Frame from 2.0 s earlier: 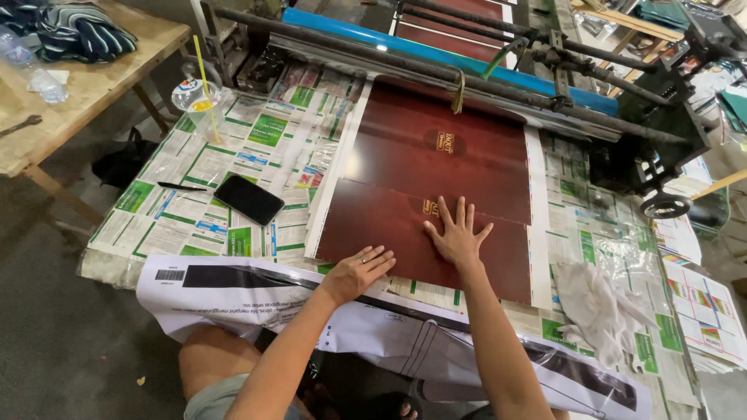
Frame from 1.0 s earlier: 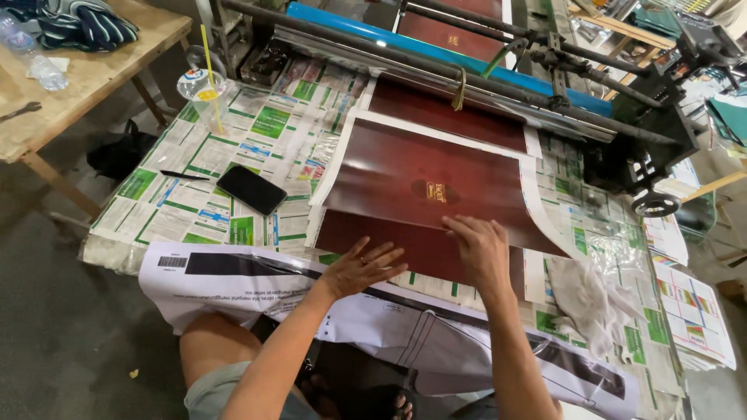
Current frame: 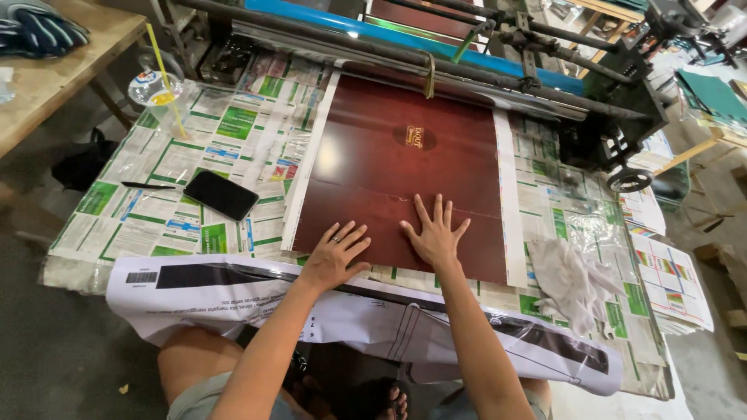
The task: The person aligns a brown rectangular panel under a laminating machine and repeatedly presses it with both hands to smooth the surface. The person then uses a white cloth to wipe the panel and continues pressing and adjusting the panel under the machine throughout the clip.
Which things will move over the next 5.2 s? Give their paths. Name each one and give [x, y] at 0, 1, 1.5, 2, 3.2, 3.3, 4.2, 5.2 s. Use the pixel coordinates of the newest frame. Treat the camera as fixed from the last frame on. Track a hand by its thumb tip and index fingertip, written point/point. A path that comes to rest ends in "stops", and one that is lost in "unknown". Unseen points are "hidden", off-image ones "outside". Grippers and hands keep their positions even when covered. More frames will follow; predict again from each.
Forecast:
brown printed sheet: [414, 136] outside outside outside outside outside outside hidden
brown printed sheet: [399, 231] [407, 191] [390, 199] [396, 180] [403, 122] [405, 118] outside outside
brown printed sheet: hidden hidden [395, 250] [395, 250] [391, 200] [392, 195] [380, 198] [399, 156]
left hand: [368, 266]/[367, 241] [369, 267]/[368, 241] [364, 267]/[383, 260] [358, 268]/[372, 253] [366, 258]/[370, 239] [368, 258]/[369, 239] [366, 265]/[379, 253] [368, 268]/[366, 241]
right hand: [400, 224]/[418, 195] [396, 226]/[413, 194] [414, 244]/[409, 225] [400, 265]/[412, 235] [411, 201]/[423, 176] [415, 195]/[428, 172] [417, 251]/[411, 229] [407, 237]/[419, 208]

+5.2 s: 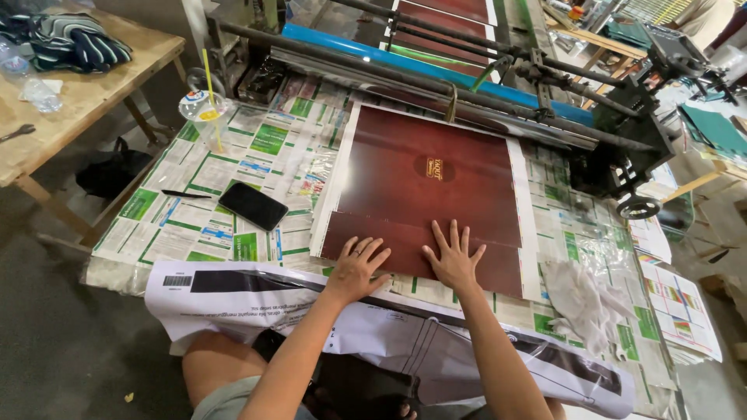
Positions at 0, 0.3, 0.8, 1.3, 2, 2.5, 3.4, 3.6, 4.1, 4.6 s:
brown printed sheet: [434, 169] [437, 156] [439, 140] [495, 38] stops
brown printed sheet: [418, 249] [424, 227] [433, 199] [431, 192] [469, 179] [479, 174] [470, 143] [465, 131] outside outside
brown printed sheet: hidden hidden hidden hidden [412, 254] [412, 254] [429, 220] [431, 205] [435, 202] [429, 210]
left hand: [388, 276]/[387, 250] [385, 273]/[385, 252] [384, 273]/[385, 251] [385, 269]/[385, 246] [373, 273]/[388, 259] [378, 275]/[384, 255] stops
right hand: [423, 248]/[435, 222] [425, 233]/[436, 209] [426, 221]/[437, 197] [413, 221]/[426, 196] [454, 247]/[442, 225] [413, 264]/[429, 237] [416, 223]/[432, 199] [416, 207]/[432, 184] [402, 282]/[415, 246] [416, 280]/[413, 251]

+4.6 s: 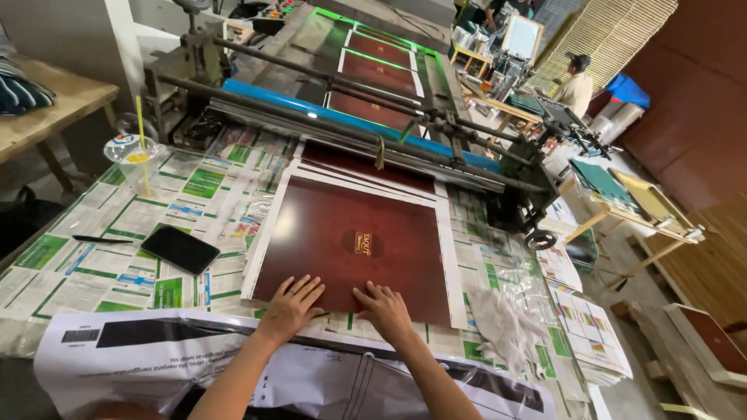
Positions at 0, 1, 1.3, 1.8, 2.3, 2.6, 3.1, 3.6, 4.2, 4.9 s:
brown printed sheet: [363, 244] [374, 213] [373, 196] [382, 176] [414, 62] stops
brown printed sheet: hidden [351, 290] [355, 274] [364, 248] [366, 239] [368, 241] [367, 232] [371, 212] [379, 188] [396, 73]
brown printed sheet: hidden hidden hidden hidden hidden hidden [346, 304] [351, 288] [360, 258] [363, 238]
left hand: [322, 311]/[321, 286] [324, 315]/[329, 295] [324, 311]/[331, 290] [325, 306]/[327, 282] [322, 307]/[324, 287] [321, 302]/[323, 285] [313, 320]/[327, 305] [316, 307]/[325, 293] [339, 169]/[335, 125] [329, 97]/[330, 41]
right hand: [357, 317]/[354, 288] [356, 308]/[370, 280] [361, 285]/[375, 259] [364, 261]/[379, 237] [341, 318]/[355, 280] [353, 310]/[352, 279] [349, 310]/[356, 287] [362, 294]/[377, 269] [361, 258]/[377, 238] [362, 314]/[380, 281]

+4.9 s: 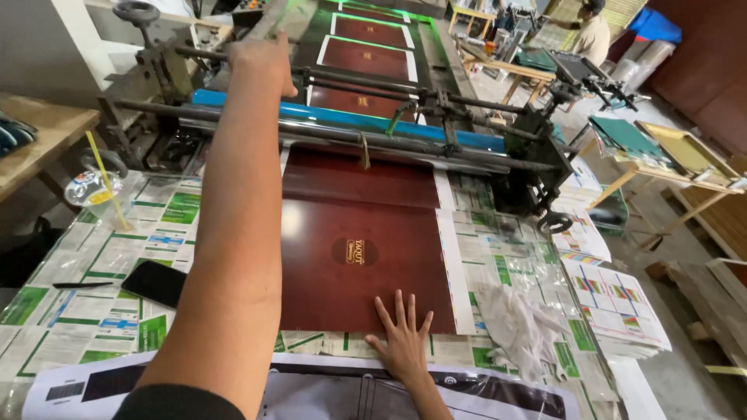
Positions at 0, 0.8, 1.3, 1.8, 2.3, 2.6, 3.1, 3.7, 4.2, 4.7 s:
brown printed sheet: [355, 252] [355, 259] [359, 270] [335, 266] [331, 220] [334, 195] [286, 102] stops
brown printed sheet: hidden hidden hidden [344, 320] [347, 299] [347, 269] [353, 252] [335, 256] [316, 246] [333, 210]
brown printed sheet: hidden hidden hidden hidden hidden hidden hidden [335, 314] [335, 314] [339, 289]
left hand: [291, 103]/[281, 37] [299, 104]/[293, 38] [310, 109]/[301, 37] [320, 359]/[324, 329] [320, 350]/[324, 328] [315, 343]/[326, 326] [313, 327]/[314, 304] [316, 341]/[326, 324] [306, 337]/[313, 316] [306, 332]/[314, 315]
right hand: [364, 336]/[379, 298] [369, 338]/[381, 307] [384, 328]/[386, 306] [359, 329]/[366, 299] [361, 296]/[375, 265] [358, 268]/[372, 239] [341, 292]/[355, 259] [376, 283]/[367, 267] [353, 324]/[365, 292] [356, 286]/[370, 257]

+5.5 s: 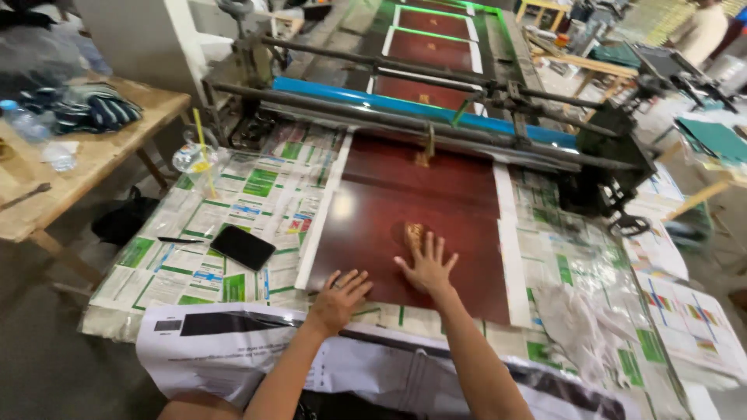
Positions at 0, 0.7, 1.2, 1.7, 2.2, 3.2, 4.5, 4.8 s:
brown printed sheet: [414, 234] [428, 242] [413, 242] [418, 221] [421, 191] [347, 31] stops
brown printed sheet: hidden [400, 292] [400, 292] [400, 292] [409, 268] [406, 246] [404, 192] [401, 181]
brown printed sheet: hidden hidden hidden hidden hidden [405, 305] [405, 265] [407, 257]
left hand: [361, 305]/[371, 290] [347, 316]/[355, 293] [319, 119]/[345, 83] [291, 261]/[284, 236] [371, 309]/[379, 287] [367, 310]/[380, 289] [371, 305]/[380, 286] [372, 306]/[382, 288]
right hand: [396, 261]/[412, 236] [432, 279]/[425, 262] [413, 318]/[425, 290] [411, 296]/[421, 269] [414, 265]/[426, 241] [415, 304]/[408, 283] [409, 265]/[421, 241] [411, 260]/[422, 236]

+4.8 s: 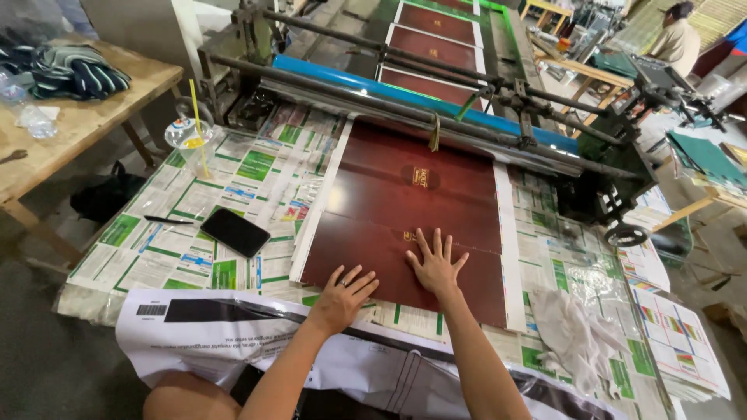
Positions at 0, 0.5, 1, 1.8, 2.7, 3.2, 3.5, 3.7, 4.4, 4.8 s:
brown printed sheet: [420, 176] [362, 75] stops
brown printed sheet: [404, 252] [412, 226] [413, 230] [412, 234] [412, 235] [410, 233] [410, 241] [419, 227] [420, 196] [417, 170]
brown printed sheet: hidden hidden hidden hidden hidden hidden hidden [405, 287] [400, 276] [404, 239]
right hand: [407, 254]/[419, 230] [400, 217]/[418, 176] [380, 86]/[408, 21] [395, 95]/[413, 43] [384, 57]/[407, 7] [388, 260]/[382, 209] [421, 310]/[410, 287] [445, 281]/[434, 264] [410, 279]/[423, 252] [410, 244]/[421, 219]

